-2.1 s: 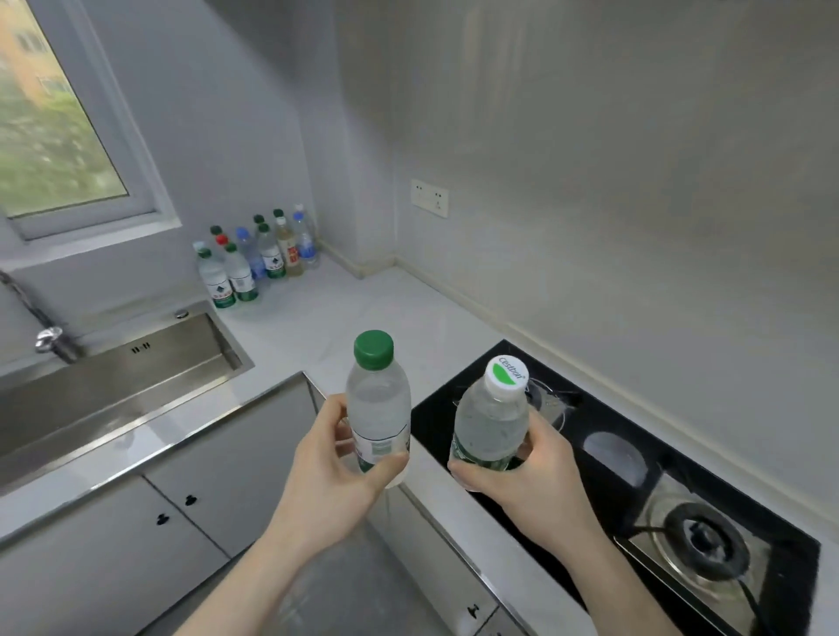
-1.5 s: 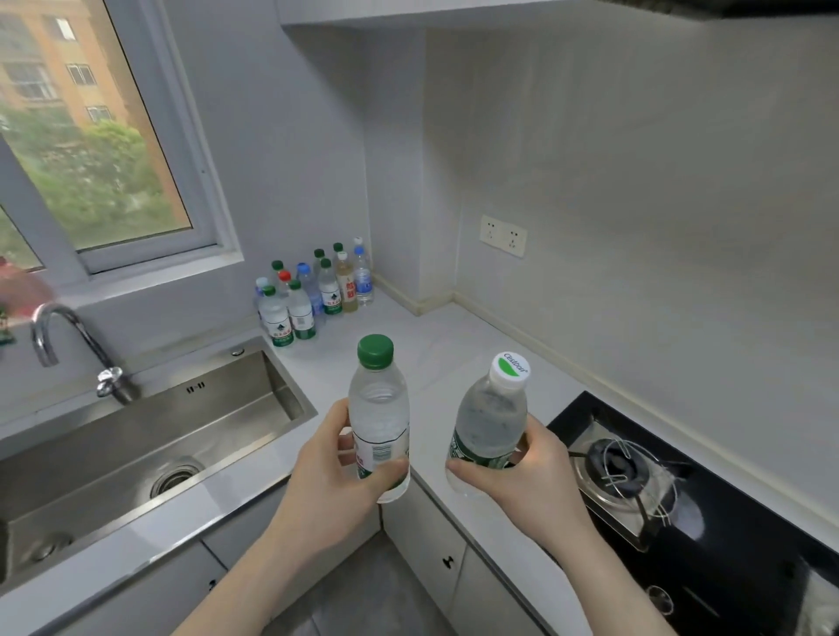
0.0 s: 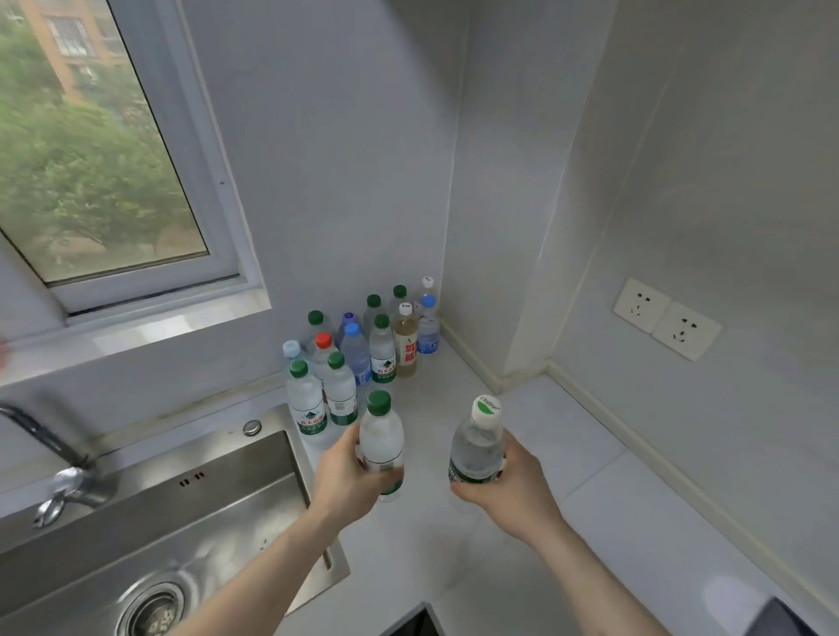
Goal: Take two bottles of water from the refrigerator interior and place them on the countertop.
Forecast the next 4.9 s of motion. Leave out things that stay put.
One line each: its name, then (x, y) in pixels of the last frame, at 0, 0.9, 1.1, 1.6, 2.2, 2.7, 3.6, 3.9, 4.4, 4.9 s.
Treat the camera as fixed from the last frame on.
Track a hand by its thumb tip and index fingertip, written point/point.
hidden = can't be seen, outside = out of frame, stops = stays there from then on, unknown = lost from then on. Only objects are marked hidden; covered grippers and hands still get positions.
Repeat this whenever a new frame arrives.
green-capped water bottle with white label: (381, 442) (391, 456) (389, 460) (386, 447) (376, 396) (375, 397) (378, 394) (367, 383) stops
water bottle with white-and-green cap and dark green label: (477, 446) (444, 460) (445, 463) (438, 461) (440, 458) (419, 388) (396, 369) stops
left hand: (405, 472)/(380, 427) (394, 456)/(378, 429) (384, 451)/(373, 412) (384, 402)/(391, 385) (367, 353)/(371, 349) (357, 348)/(362, 348) (367, 354)/(374, 334) (367, 392)/(376, 369) (454, 482)/(473, 457) outside
right hand: (454, 488)/(473, 454) (414, 464)/(432, 448) (418, 461)/(438, 424) (435, 440)/(428, 429) (435, 434)/(434, 426) (415, 364)/(415, 358) (399, 358)/(399, 328) (418, 403)/(417, 368) (507, 518)/(513, 471) outside

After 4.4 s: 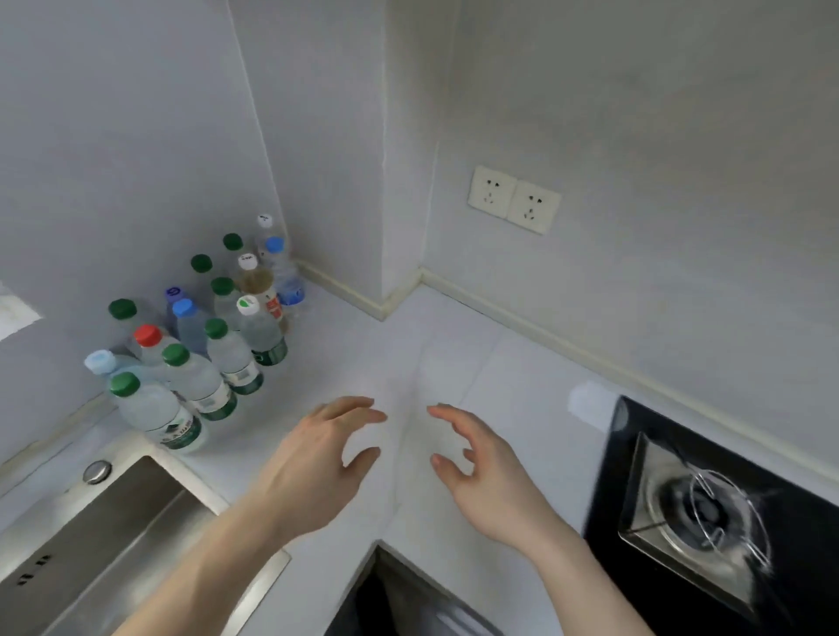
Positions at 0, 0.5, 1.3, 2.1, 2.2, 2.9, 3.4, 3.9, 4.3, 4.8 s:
left hand: (376, 443)/(387, 408) outside unknown
right hand: (438, 453)/(431, 406) outside unknown

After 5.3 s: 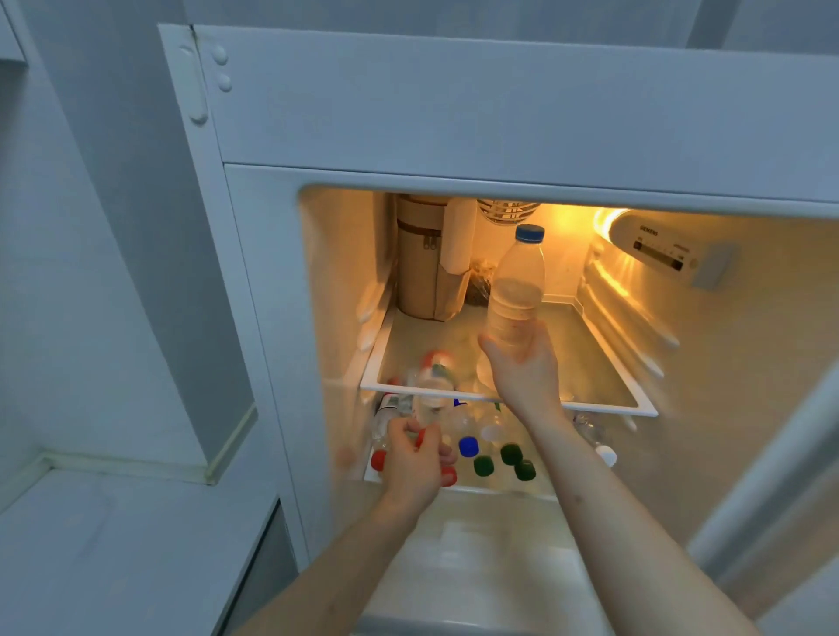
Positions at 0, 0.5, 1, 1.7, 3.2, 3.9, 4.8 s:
red-capped water bottle with red label: (433, 397) (414, 450) outside outside hidden hidden hidden
blue-capped unlabelled water bottle: (514, 306) (514, 436) (401, 573) outside hidden hidden hidden
left hand: (432, 427)/(426, 430) (392, 476)/(382, 479) (298, 599)/(285, 616) outside unknown
right hand: (483, 334)/(508, 316) (470, 480)/(488, 448) outside/(389, 566) outside unknown

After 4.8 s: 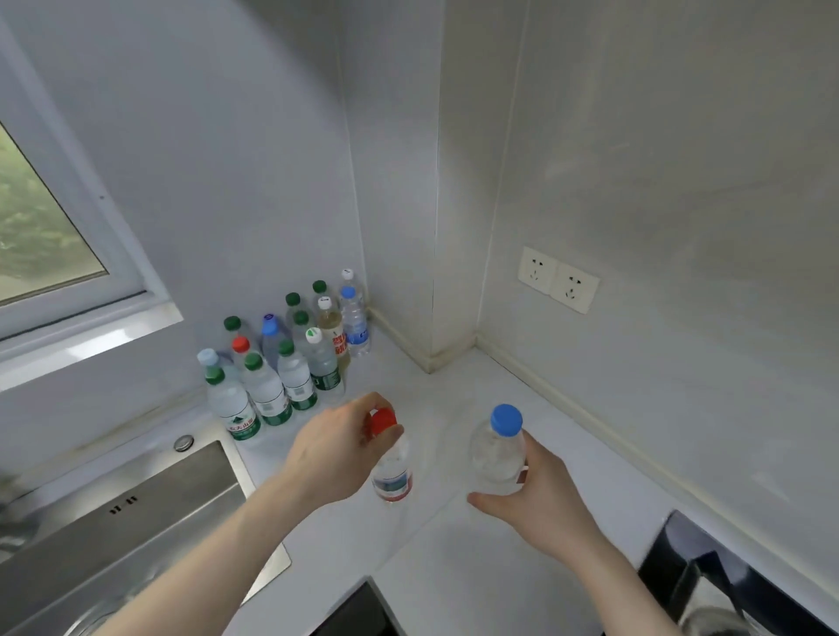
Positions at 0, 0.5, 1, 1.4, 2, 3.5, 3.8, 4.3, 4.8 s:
red-capped water bottle with red label: (388, 459) (369, 409) (367, 388) (358, 372) (353, 364) (348, 356) stops
blue-capped unlabelled water bottle: (497, 456) (419, 408) (400, 379) (395, 363) (379, 332) (362, 329) (362, 329) (362, 329) hidden
left hand: (400, 421)/(390, 414) (366, 368)/(357, 360) (359, 334)/(352, 327) (346, 322)/(341, 317) (326, 315)/(328, 309) (330, 343)/(341, 325) (318, 393)/(329, 370) (394, 431)/(413, 410) (566, 577)/(604, 553)
right hand: (473, 500)/(486, 458) (407, 432)/(421, 397) (389, 400)/(404, 370) (383, 378)/(402, 353) (370, 343)/(387, 320) (369, 354)/(376, 327) (382, 400)/(387, 369) (444, 458)/(454, 421) outside

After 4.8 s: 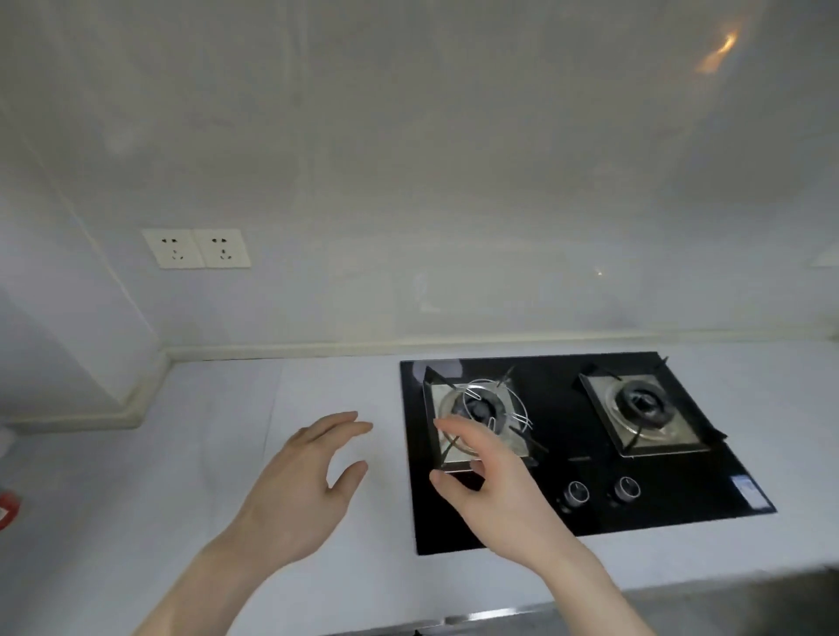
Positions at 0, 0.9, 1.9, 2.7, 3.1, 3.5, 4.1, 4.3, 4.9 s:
left hand: (361, 457)/(372, 419) outside outside outside outside outside outside outside outside
right hand: (435, 468)/(435, 416) outside outside outside outside outside outside outside outside

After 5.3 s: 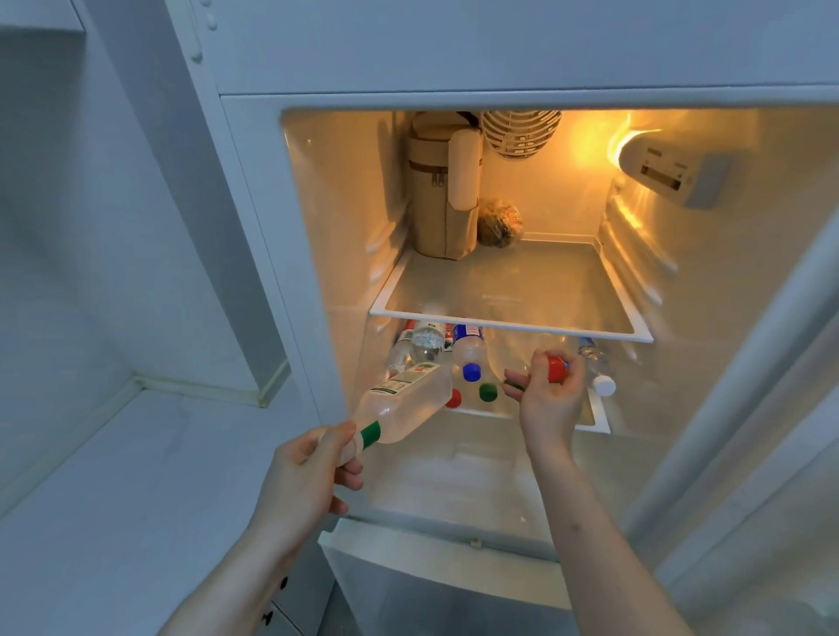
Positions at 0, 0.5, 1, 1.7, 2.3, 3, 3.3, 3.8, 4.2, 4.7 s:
white-capped water bottle with green neck band: (400, 403) (339, 512) outside outside hidden hidden hidden hidden hidden hidden
red-capped unlabelled water bottle: (527, 359) (474, 414) outside outside hidden hidden hidden hidden hidden hidden
left hand: (346, 425)/(360, 451) (278, 513)/(293, 519) outside outside unknown
right hand: (546, 354)/(547, 352) (525, 405)/(517, 409) outside outside unknown

